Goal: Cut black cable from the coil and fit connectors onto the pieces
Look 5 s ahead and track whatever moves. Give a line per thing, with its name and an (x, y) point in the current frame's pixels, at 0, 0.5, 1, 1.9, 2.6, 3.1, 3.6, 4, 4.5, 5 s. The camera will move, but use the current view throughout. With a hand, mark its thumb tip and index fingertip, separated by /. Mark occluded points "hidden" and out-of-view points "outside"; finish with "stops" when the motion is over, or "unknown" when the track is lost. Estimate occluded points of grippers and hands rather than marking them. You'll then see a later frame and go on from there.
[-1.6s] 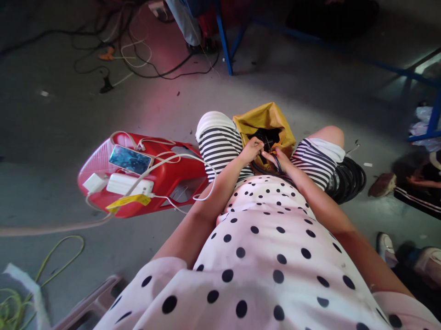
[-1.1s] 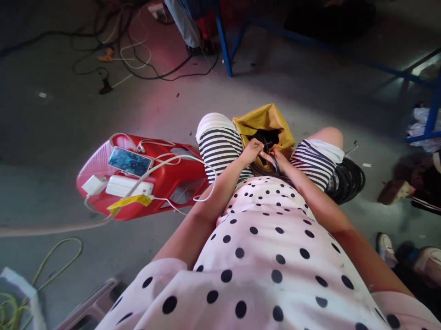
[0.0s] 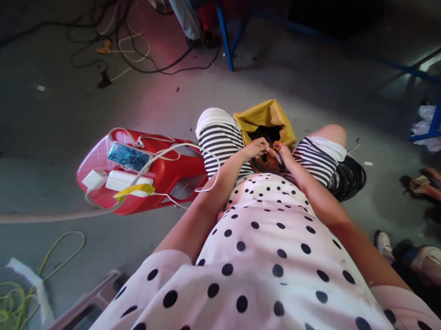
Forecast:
black cable: (274, 153) (265, 164) (272, 154) (272, 152) (264, 163) (267, 146) (272, 153) (272, 152) (272, 152) (265, 163)
left hand: (269, 148)/(266, 146) (265, 139)/(265, 134) (265, 141)/(262, 141) (266, 144)/(263, 144) (266, 141)/(265, 141) (260, 139)/(257, 141) (266, 141)/(260, 142) (267, 143)/(261, 144) (268, 143)/(262, 144) (264, 138)/(261, 139)
right hand: (261, 149)/(271, 150) (269, 135)/(273, 144) (260, 154)/(269, 151) (259, 151)/(269, 153) unknown

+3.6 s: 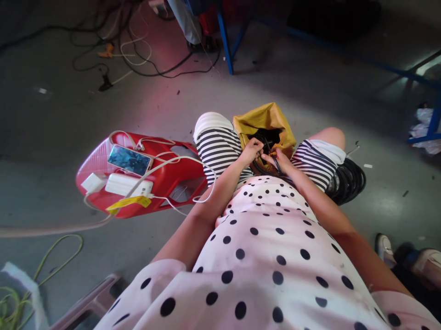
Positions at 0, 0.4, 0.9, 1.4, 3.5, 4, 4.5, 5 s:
black cable: (271, 156) (272, 155) (271, 155) (265, 166) (272, 157) (265, 165) (268, 152) (270, 154)

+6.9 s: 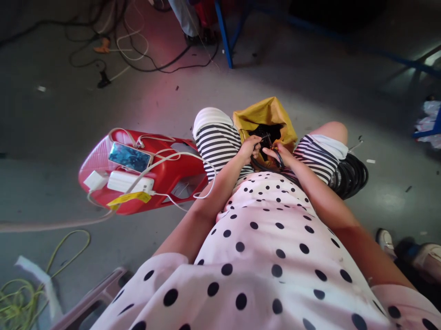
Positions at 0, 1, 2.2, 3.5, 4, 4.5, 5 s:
black cable: (269, 147) (272, 152) (259, 160) (270, 149) (271, 150) (265, 164) (260, 156)
small orange-handled scissors: (274, 146) (273, 146) (274, 145) (273, 144) (274, 145) (275, 137) (274, 146)
right hand: (258, 151)/(270, 150) (258, 152)/(269, 149) (258, 153)/(270, 147) (257, 151)/(267, 145) (259, 152)/(269, 147) (260, 137)/(270, 139) (258, 152)/(269, 149)

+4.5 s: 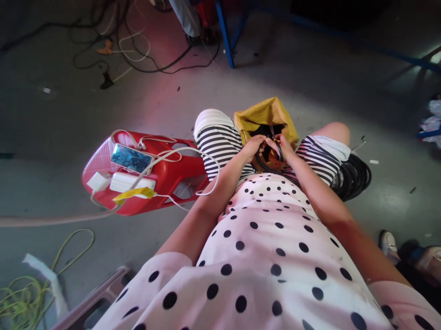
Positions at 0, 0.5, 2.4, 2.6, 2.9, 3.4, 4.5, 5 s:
black cable: (266, 165) (261, 157) (267, 161) (270, 162) (269, 163) (273, 155) (273, 152) (273, 150)
small orange-handled scissors: (276, 138) (275, 146) hidden hidden (276, 146) stops
right hand: (261, 138)/(271, 139) (259, 153)/(270, 149) unknown

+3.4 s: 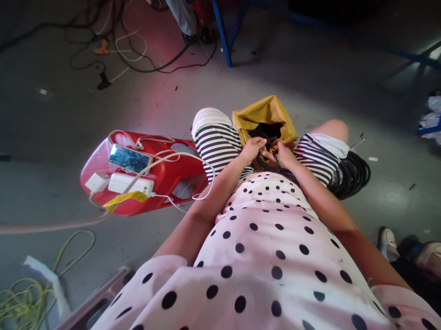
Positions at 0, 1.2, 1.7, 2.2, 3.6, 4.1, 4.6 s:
black cable: (272, 154) (272, 151) (272, 149) (273, 151) (272, 153) (273, 152) (263, 162)

